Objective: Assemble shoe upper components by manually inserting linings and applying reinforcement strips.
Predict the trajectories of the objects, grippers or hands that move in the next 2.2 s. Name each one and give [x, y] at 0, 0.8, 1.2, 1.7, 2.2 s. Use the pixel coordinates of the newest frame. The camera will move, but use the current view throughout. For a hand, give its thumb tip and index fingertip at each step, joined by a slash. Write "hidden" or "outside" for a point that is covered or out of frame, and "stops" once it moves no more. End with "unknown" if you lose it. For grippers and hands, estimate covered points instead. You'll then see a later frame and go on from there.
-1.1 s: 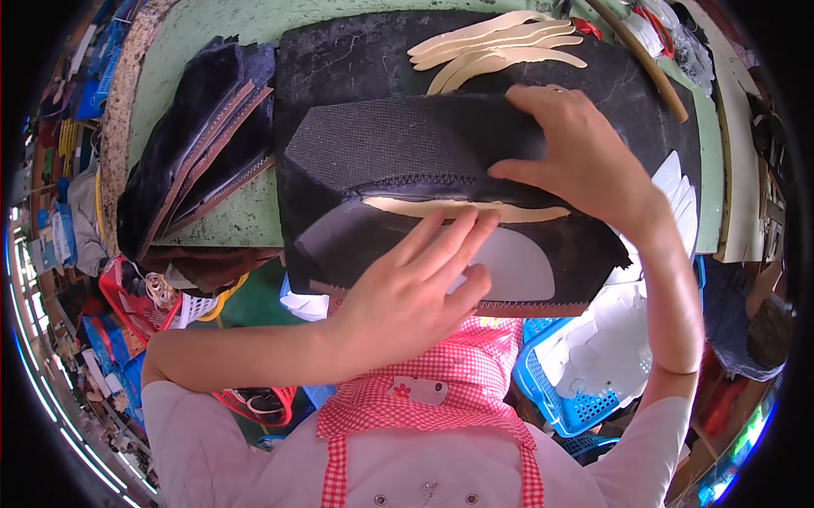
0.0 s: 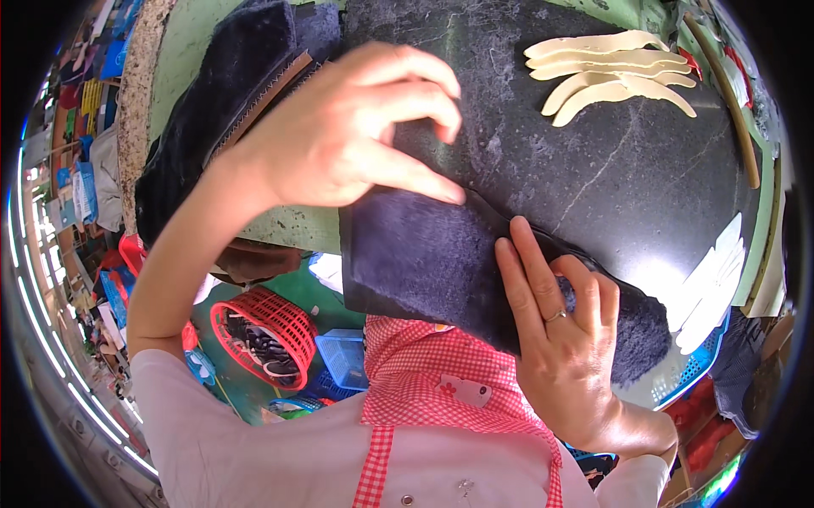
dark shoe upper with navy fur lining: [490, 273] [562, 297] [540, 293] [323, 21] [282, 94]
bunch of beige reinforcement strips: [608, 71] [608, 71] [608, 71] [608, 71] [640, 60]
stack of white lining pieces: [710, 286] [710, 286] [710, 286] [704, 269] [637, 335]
left hand: [409, 162]/[451, 181] [583, 312]/[621, 285] [532, 336]/[608, 307] [303, 142]/[296, 32] [578, 44]/[620, 5]
right hand: [533, 314]/[516, 249] [637, 300]/[643, 276] [658, 320]/[641, 292] [693, 320]/[692, 307] [640, 399]/[655, 394]

